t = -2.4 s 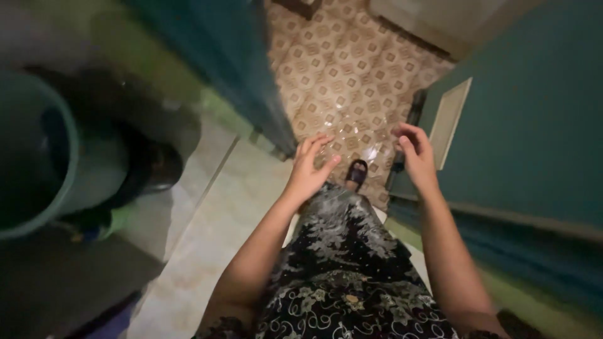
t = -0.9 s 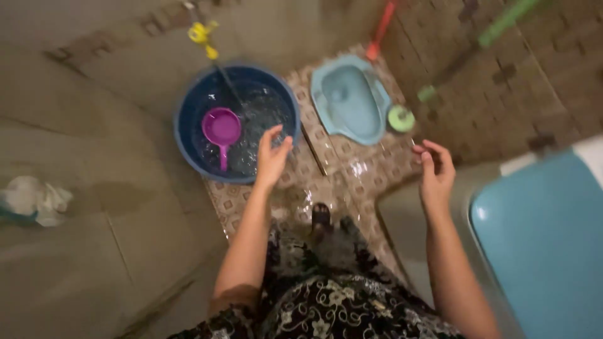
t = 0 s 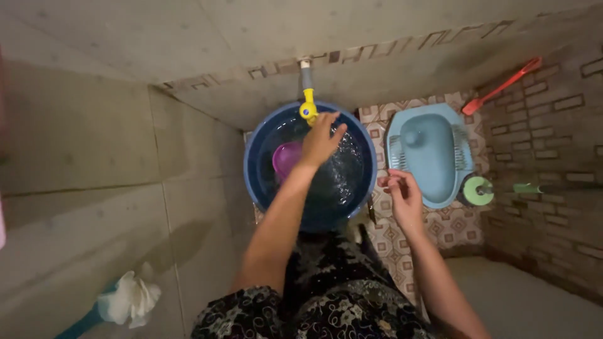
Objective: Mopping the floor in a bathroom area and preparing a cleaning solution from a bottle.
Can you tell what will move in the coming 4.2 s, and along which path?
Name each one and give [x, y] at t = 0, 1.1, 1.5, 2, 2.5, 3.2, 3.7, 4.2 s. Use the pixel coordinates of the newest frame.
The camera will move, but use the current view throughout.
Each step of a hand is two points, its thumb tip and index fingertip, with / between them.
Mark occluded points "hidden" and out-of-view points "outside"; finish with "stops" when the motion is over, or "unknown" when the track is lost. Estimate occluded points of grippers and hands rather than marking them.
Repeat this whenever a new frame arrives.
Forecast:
yellow plastic tap: [308, 110] [231, 151] hidden hidden hidden hidden hidden hidden
left hand: [341, 127]/[332, 109] [375, 217]/[383, 196] outside outside outside outside outside outside
right hand: [390, 179]/[388, 172] [381, 206]/[389, 193] outside outside outside outside outside outside

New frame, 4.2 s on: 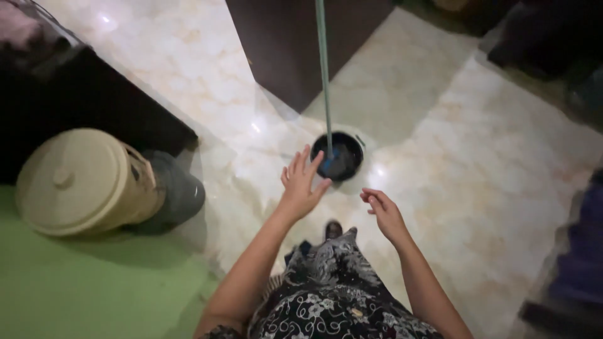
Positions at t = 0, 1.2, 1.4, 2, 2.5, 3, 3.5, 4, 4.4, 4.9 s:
red and gold sachet: hidden outside outside outside outside outside [4, 6] outside outside outside
left hand: [328, 186]/[320, 156] outside outside outside outside outside/[6, 8] [19, 7]/[9, 24] outside outside outside
right hand: [372, 197]/[365, 190] outside outside outside outside outside outside outside outside/[12, 2] [49, 0]/[51, 15]

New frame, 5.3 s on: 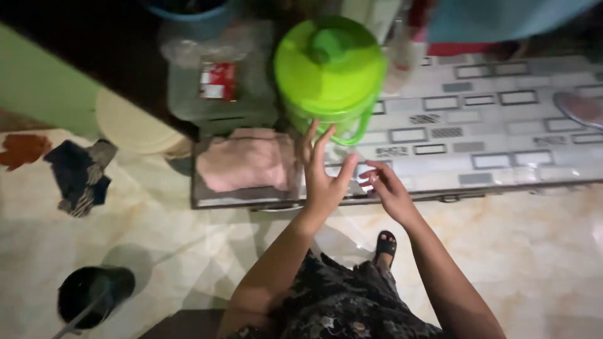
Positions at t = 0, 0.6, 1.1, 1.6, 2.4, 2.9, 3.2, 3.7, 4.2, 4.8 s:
lotion bottle with pink pump: [405, 55] [405, 55] [418, 51] [493, 31] [508, 24] stops
lilac and pink hairbrush: [582, 109] [582, 109] [582, 109] [582, 109] [582, 109] [567, 115] [596, 164] [556, 209] [538, 190] hidden
dark wooden drawer: hidden hidden hidden hidden hidden hidden [571, 184] [560, 218] [595, 199] hidden
left hand: [353, 155]/[330, 128] [427, 130]/[413, 114] [421, 92]/[407, 77] [455, 79]/[450, 63] [486, 133]/[482, 123] [546, 206]/[546, 196] [538, 220]/[537, 190] [543, 260]/[536, 231] [539, 237]/[542, 214] [543, 213]/[534, 195]
right hand: [372, 178]/[367, 164] [439, 107]/[434, 95] [415, 61]/[413, 56] [489, 42]/[492, 34] [576, 98]/[588, 85] [587, 142]/[595, 133] outside [593, 221]/[590, 211] [586, 212]/[592, 189] [502, 144]/[503, 128]

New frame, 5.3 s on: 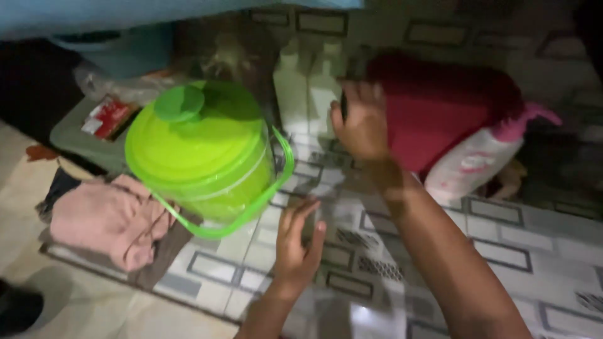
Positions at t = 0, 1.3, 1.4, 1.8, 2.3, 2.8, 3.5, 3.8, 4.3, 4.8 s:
white plastic jug bottle: [326, 99] [327, 276] [322, 333] outside outside outside outside outside outside outside
white bottle cap: [332, 49] [307, 246] [294, 316] outside outside outside outside outside outside outside
left hand: [323, 224]/[317, 203] [333, 308]/[281, 252] outside/[289, 286] outside outside outside outside outside outside outside
right hand: [335, 106]/[341, 88] [352, 248]/[362, 241] [346, 306]/[356, 300] outside outside outside outside outside outside outside

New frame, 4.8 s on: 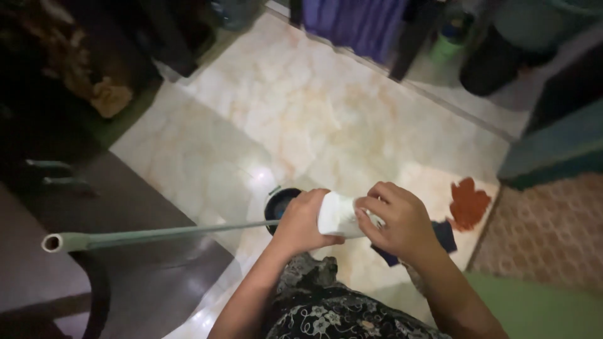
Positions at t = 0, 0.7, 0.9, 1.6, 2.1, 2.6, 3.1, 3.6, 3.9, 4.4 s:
white plastic jug bottle: [339, 216] [279, 161] [282, 146] [319, 176] [352, 196] [344, 170] [304, 101] [282, 122] [256, 138] [226, 158]
left hand: [340, 240]/[331, 194] [294, 181]/[265, 161] [299, 161]/[263, 152] [340, 183]/[300, 192] [371, 202]/[335, 213] [361, 178]/[323, 186] [326, 110]/[290, 119] [303, 125]/[271, 144] [279, 136]/[249, 158] [248, 150]/[219, 181]
right hand: [360, 211]/[360, 203] [296, 142]/[287, 135] [288, 125]/[280, 121] [312, 162]/[305, 162] [345, 179]/[337, 187] [334, 154]/[331, 157] [297, 82]/[293, 86] [277, 95]/[270, 96] [250, 116]/[242, 115] [214, 141]/[201, 150]

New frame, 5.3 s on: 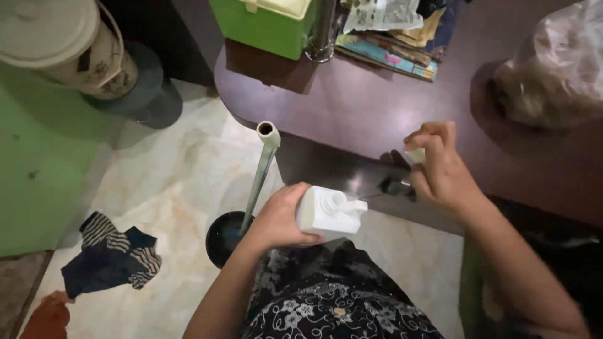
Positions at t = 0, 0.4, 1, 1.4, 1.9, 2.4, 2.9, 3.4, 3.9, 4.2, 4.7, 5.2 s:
white bottle cap: [416, 154] [427, 135] [435, 127] stops
left hand: [321, 240]/[315, 195] [327, 239]/[317, 194] [334, 234]/[322, 186] [335, 235]/[323, 187] [324, 234]/[319, 191] [323, 228]/[315, 189] [320, 224]/[314, 191] [318, 226]/[312, 188] [322, 229]/[314, 191] [322, 232]/[315, 192] stops
right hand: [422, 166]/[414, 142] [424, 147]/[422, 123] [394, 187]/[394, 174] [350, 214]/[359, 206] [345, 224]/[361, 198] [342, 222]/[353, 198] [339, 233]/[344, 207] [348, 208]/[355, 198] [352, 209]/[352, 201] [352, 211]/[352, 202] [354, 216]/[351, 204] [355, 218]/[352, 207]

